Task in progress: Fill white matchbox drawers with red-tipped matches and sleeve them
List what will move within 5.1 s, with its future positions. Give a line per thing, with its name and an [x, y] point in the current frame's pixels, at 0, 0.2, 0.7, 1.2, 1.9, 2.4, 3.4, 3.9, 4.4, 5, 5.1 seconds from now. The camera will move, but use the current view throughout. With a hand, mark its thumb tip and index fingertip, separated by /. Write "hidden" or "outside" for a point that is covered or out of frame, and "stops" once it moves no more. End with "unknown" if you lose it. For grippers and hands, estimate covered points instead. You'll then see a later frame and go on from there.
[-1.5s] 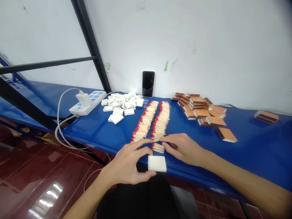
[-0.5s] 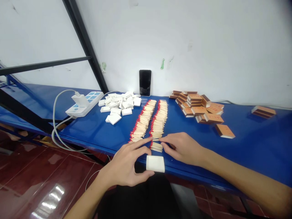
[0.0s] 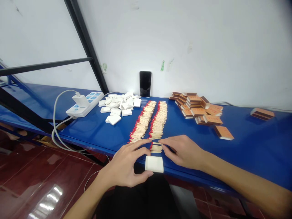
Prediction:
white matchbox drawer: [154, 164] [154, 164] [154, 164] [154, 164] [153, 163] [153, 163] [154, 161] [154, 161] [155, 159] stops
bunch of red-tipped matches: [156, 148] [156, 148] [156, 148] [156, 148] [157, 147] [157, 147] [158, 147] [159, 147] [158, 152] [155, 161] [155, 160]
left hand: [148, 173]/[150, 160] [147, 172]/[150, 159] [149, 171]/[149, 158] [148, 171]/[149, 161] [148, 171]/[148, 160] [148, 170]/[148, 159] [149, 168]/[149, 157] [149, 168]/[149, 157] [151, 165]/[150, 155] [153, 164]/[152, 153] [152, 164]/[152, 153]
right hand: [164, 146]/[158, 146] [163, 146]/[159, 146] [162, 147]/[159, 146] [159, 151]/[158, 145] [158, 149]/[158, 147] [159, 148]/[159, 149] [160, 148]/[160, 151] [161, 147]/[165, 152] [160, 153]/[160, 157] [157, 160]/[159, 163] [157, 161]/[157, 163]

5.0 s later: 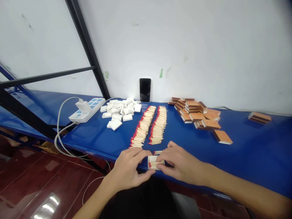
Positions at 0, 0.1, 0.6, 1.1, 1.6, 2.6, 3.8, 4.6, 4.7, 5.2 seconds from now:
a few red-tipped matches: [158, 152] [158, 152] [158, 152] [159, 152] [159, 152] [159, 152] [156, 163] hidden hidden hidden
right hand: [157, 165]/[159, 168] [157, 166]/[158, 168] [161, 169]/[163, 173] [164, 153]/[164, 155] [163, 153]/[163, 155] [164, 151]/[165, 155] [159, 162]/[162, 168] [162, 168]/[155, 170] [162, 168]/[156, 170] [162, 173]/[155, 170]

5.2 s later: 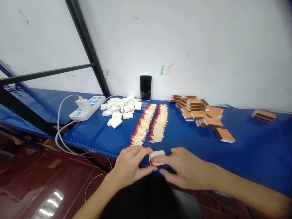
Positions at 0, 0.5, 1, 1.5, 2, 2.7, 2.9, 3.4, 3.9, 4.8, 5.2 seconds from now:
right hand: [163, 171]/[156, 168] [161, 166]/[159, 165] [160, 162]/[162, 166] [162, 164]/[160, 169] [163, 167]/[163, 174] [163, 166]/[158, 170] [163, 165]/[158, 169] [164, 167]/[156, 168] [165, 167]/[159, 170] [165, 146]/[158, 143] [164, 146]/[159, 145]

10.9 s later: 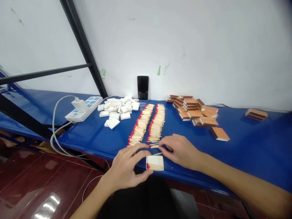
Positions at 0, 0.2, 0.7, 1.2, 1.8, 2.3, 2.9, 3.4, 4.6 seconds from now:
right hand: [161, 147]/[161, 150] [162, 151]/[162, 153] [159, 149]/[160, 151] [160, 150]/[159, 153] [160, 150]/[161, 154] [161, 150]/[161, 153] [164, 150]/[164, 149] [165, 146]/[161, 145] [162, 149]/[154, 141]

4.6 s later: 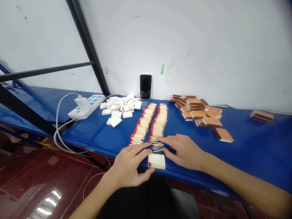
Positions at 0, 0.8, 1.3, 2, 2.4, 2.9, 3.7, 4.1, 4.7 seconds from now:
right hand: [164, 148]/[156, 140] [163, 150]/[156, 145] [163, 150]/[156, 147] [165, 147]/[158, 147] [164, 149]/[158, 150] [165, 153]/[157, 155] [164, 153]/[155, 150] [163, 152]/[155, 153] [164, 152]/[156, 153]

